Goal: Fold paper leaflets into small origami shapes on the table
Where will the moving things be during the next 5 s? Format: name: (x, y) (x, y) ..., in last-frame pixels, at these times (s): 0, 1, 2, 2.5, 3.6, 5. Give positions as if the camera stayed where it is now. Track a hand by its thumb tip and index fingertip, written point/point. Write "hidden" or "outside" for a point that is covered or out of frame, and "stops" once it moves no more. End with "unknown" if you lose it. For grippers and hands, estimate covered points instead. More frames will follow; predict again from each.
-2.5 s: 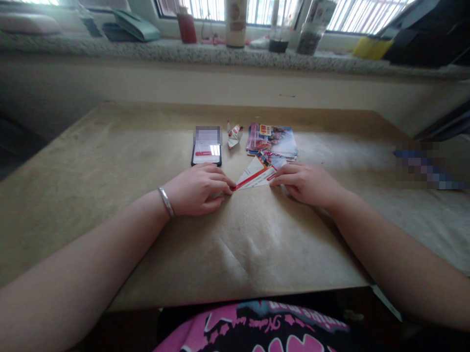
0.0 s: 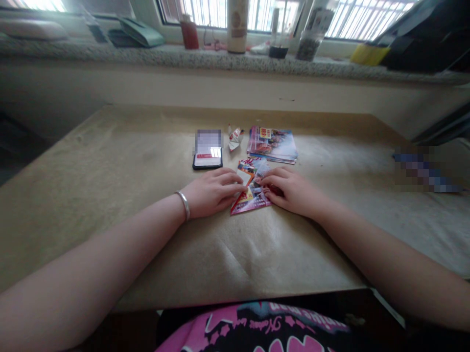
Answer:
left hand: (237, 197)/(248, 192) (235, 192)/(233, 190) (236, 200)/(242, 179) (236, 193)/(238, 183) (239, 219)/(256, 203) (242, 222)/(259, 202)
right hand: (266, 193)/(258, 187) (264, 191)/(254, 179) (269, 202)/(259, 184) (275, 197)/(265, 192) (276, 188)/(268, 189) (273, 173)/(273, 175)

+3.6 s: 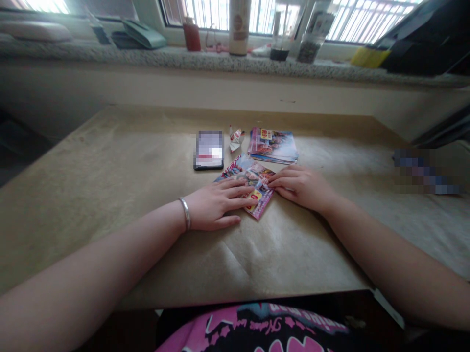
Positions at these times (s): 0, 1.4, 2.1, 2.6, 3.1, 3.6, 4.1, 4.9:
right hand: (276, 189)/(268, 190) (274, 174)/(273, 176) (273, 169)/(270, 169) (266, 175)/(275, 168) (263, 176)/(274, 176) (264, 177)/(274, 168) (265, 183)/(266, 174) (260, 178)/(266, 160)

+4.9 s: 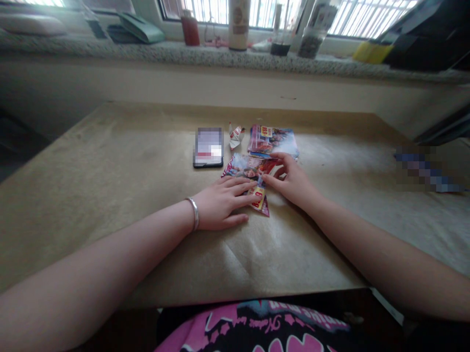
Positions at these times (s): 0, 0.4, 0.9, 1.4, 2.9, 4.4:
colorful creased paper leaflet: (252, 177) (252, 176) (252, 176) (253, 176) (250, 186) (248, 185)
left hand: (248, 217)/(262, 198) (247, 218)/(261, 199) (247, 217)/(263, 197) (247, 214)/(260, 194) (252, 215)/(259, 169) (245, 202)/(251, 161)
right hand: (262, 177)/(268, 158) (263, 176)/(267, 156) (264, 175)/(270, 177) (265, 173)/(269, 156) (261, 183)/(259, 179) (254, 183)/(254, 178)

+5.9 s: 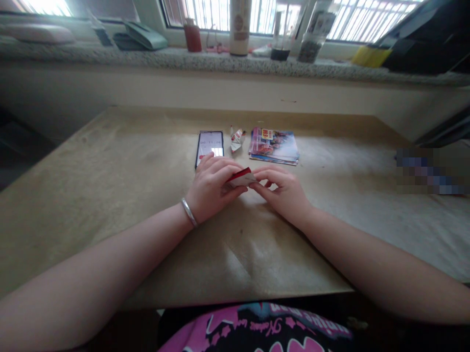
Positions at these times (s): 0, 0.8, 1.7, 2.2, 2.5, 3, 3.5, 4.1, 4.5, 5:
colorful creased paper leaflet: (242, 179) (247, 183) (250, 174) (249, 174) (249, 173) (249, 173) (251, 166) (251, 168) stops
left hand: (246, 187)/(242, 175) (249, 186)/(246, 185) (241, 183)/(244, 179) (241, 182)/(244, 179) (247, 185)/(245, 184) (245, 184)/(241, 183) (249, 183)/(244, 184) (250, 185)/(246, 186) (249, 186)/(244, 191) (248, 187)/(243, 189)
right hand: (252, 185)/(248, 185) (252, 188)/(248, 186) (258, 192)/(255, 188) (261, 186)/(259, 186) (257, 189)/(255, 188) (261, 186)/(263, 187) (256, 187)/(255, 189) (257, 184)/(255, 185) (256, 186)/(254, 188) (256, 187)/(253, 189)

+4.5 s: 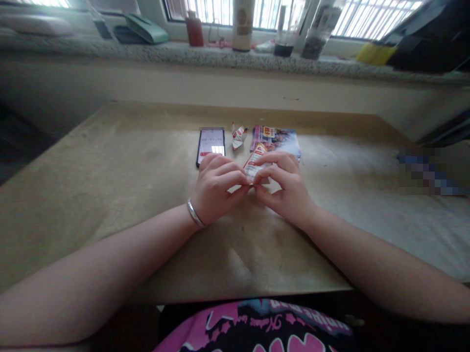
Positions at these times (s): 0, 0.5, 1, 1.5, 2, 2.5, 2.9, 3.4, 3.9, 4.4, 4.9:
colorful creased paper leaflet: (255, 166) (256, 168) (254, 169) (255, 166) (254, 163) (254, 164) (256, 165) (258, 165) (259, 173) (261, 182) (262, 187)
left hand: (252, 184)/(246, 189) (251, 184)/(245, 187) (252, 184)/(241, 189) (250, 183)/(240, 187) (249, 181)/(240, 185) (248, 182)/(243, 185) (242, 179)/(237, 182) (231, 170)/(228, 172) (231, 173)/(231, 176) (237, 181)/(235, 185) (244, 193)/(250, 182)
right hand: (259, 184)/(257, 186) (259, 185)/(256, 187) (263, 182)/(258, 185) (265, 180)/(261, 183) (263, 181)/(261, 181) (260, 184)/(258, 186) (262, 182)/(261, 185) (268, 182)/(267, 184) (272, 188)/(270, 191) (276, 180)/(269, 167) (278, 184)/(268, 171)

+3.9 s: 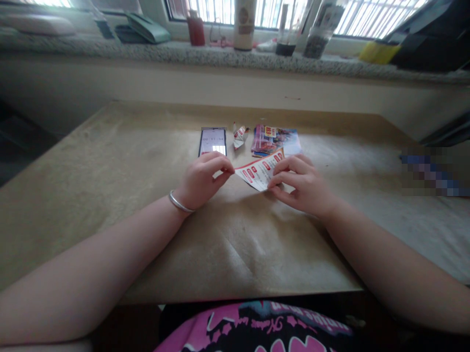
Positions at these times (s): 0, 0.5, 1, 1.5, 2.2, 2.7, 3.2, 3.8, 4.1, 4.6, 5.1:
colorful creased paper leaflet: (261, 171) (263, 181) (264, 186) (260, 173) (256, 177) (256, 177) (255, 178) (253, 177) stops
left hand: (232, 171)/(232, 174) (238, 179)/(236, 183) (245, 192)/(251, 180) (240, 185)/(245, 184) (239, 189)/(239, 179) (243, 193)/(248, 188) (244, 206)/(256, 197) (248, 214)/(265, 198) stops
right hand: (273, 186)/(271, 189) (278, 178)/(271, 166) (280, 183)/(270, 169) (282, 177)/(275, 178) (275, 188)/(271, 192) (275, 189)/(270, 193) (279, 185)/(269, 182) (270, 181)/(266, 181) (274, 172)/(269, 169) (273, 169)/(271, 169) (270, 172)/(271, 169)

